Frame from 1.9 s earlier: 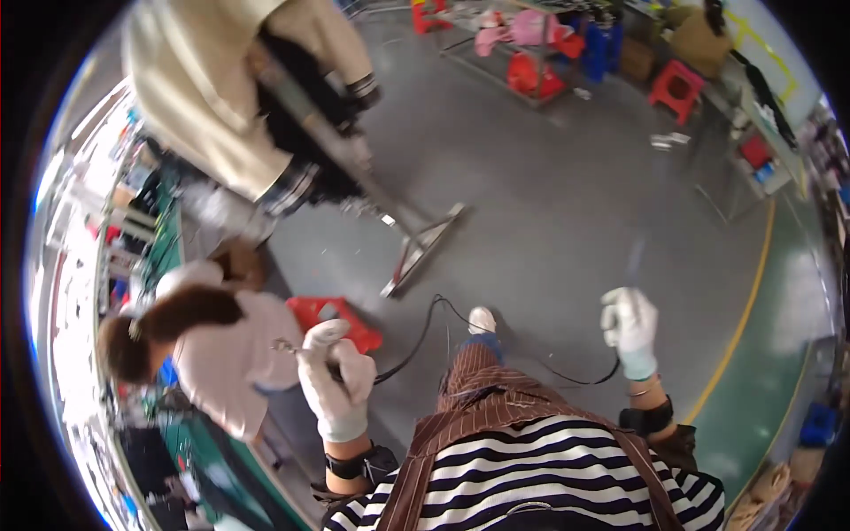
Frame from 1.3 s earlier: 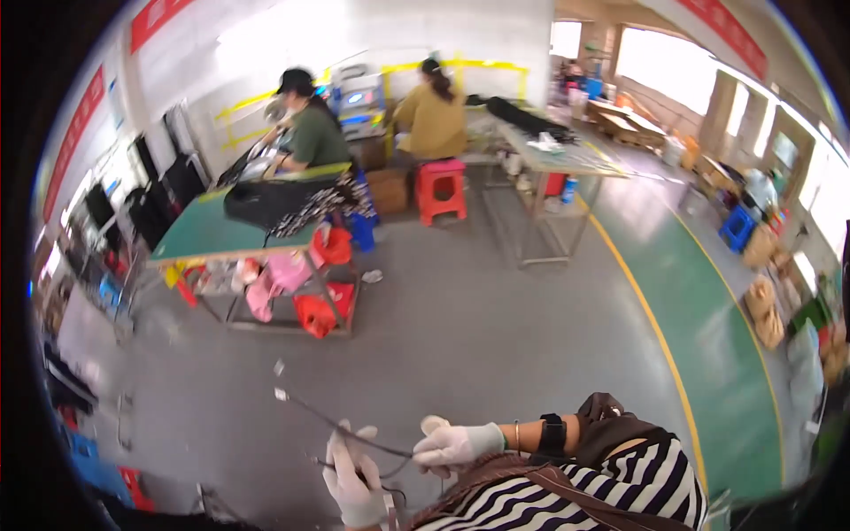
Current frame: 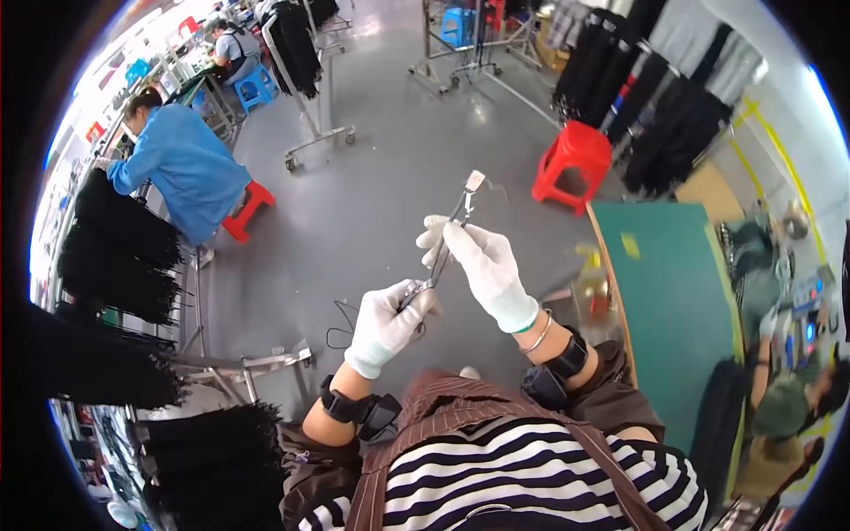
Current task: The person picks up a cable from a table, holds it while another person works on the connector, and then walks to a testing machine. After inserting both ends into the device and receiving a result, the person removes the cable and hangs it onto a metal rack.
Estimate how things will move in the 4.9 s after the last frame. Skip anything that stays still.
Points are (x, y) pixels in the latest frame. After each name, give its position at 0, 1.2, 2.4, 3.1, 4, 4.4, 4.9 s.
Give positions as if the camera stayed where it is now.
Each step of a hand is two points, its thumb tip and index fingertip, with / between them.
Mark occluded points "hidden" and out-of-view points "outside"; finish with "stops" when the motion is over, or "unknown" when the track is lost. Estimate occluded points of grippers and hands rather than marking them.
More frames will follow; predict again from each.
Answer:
grey cables with metal connectors: (433, 276) (367, 3) outside outside outside stops
left hand: (431, 300)/(434, 306) outside outside outside outside stops
right hand: (447, 246)/(426, 243) (366, 2)/(366, 5) outside outside outside stops

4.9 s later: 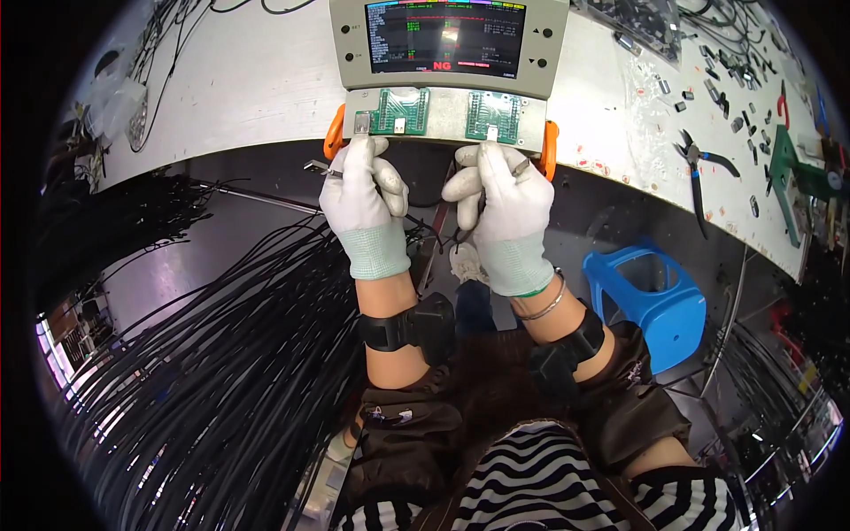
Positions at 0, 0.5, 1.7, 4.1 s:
grey cables with metal connectors: (432, 228) (415, 228) (474, 228) (428, 210)
left hand: (357, 136)/(384, 145) (338, 251)/(354, 205) (341, 194)/(380, 169) (361, 134)/(395, 146)
right hand: (491, 147)/(461, 156) (560, 219)/(542, 177) (533, 175)/(517, 175) (496, 140)/(458, 170)

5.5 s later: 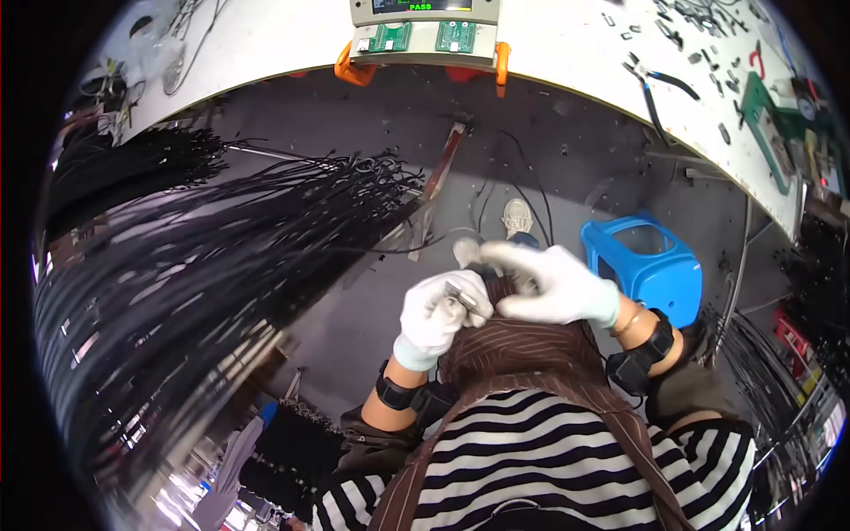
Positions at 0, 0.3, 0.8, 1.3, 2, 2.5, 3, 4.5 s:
grey cables with metal connectors: (445, 239) (420, 423) (295, 520) (191, 435) (90, 324) hidden hidden hidden
left hand: (452, 294)/(472, 301) (376, 461)/(408, 428) (354, 515)/(322, 493) (239, 437)/(247, 430) (123, 331)/(123, 331) (57, 239)/(59, 237) unknown
right hand: (511, 282)/(496, 242) (431, 428)/(431, 407) outside (126, 429)/(137, 434) (55, 325)/(60, 326) unknown

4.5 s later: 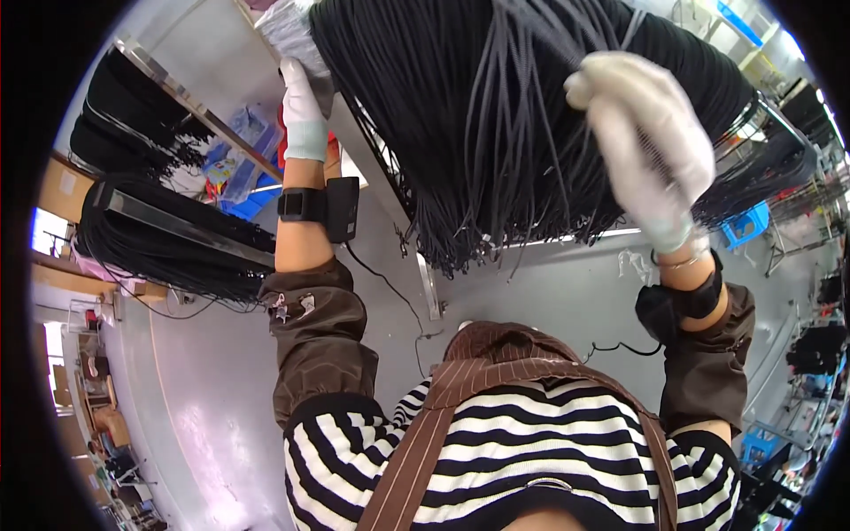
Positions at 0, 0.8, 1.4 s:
left hand: (287, 67)/(312, 71) (278, 137)/(287, 124) (572, 296)/(572, 299)
right hand: (584, 139)/(574, 104) (510, 258)/(507, 242) (702, 351)/(695, 344)

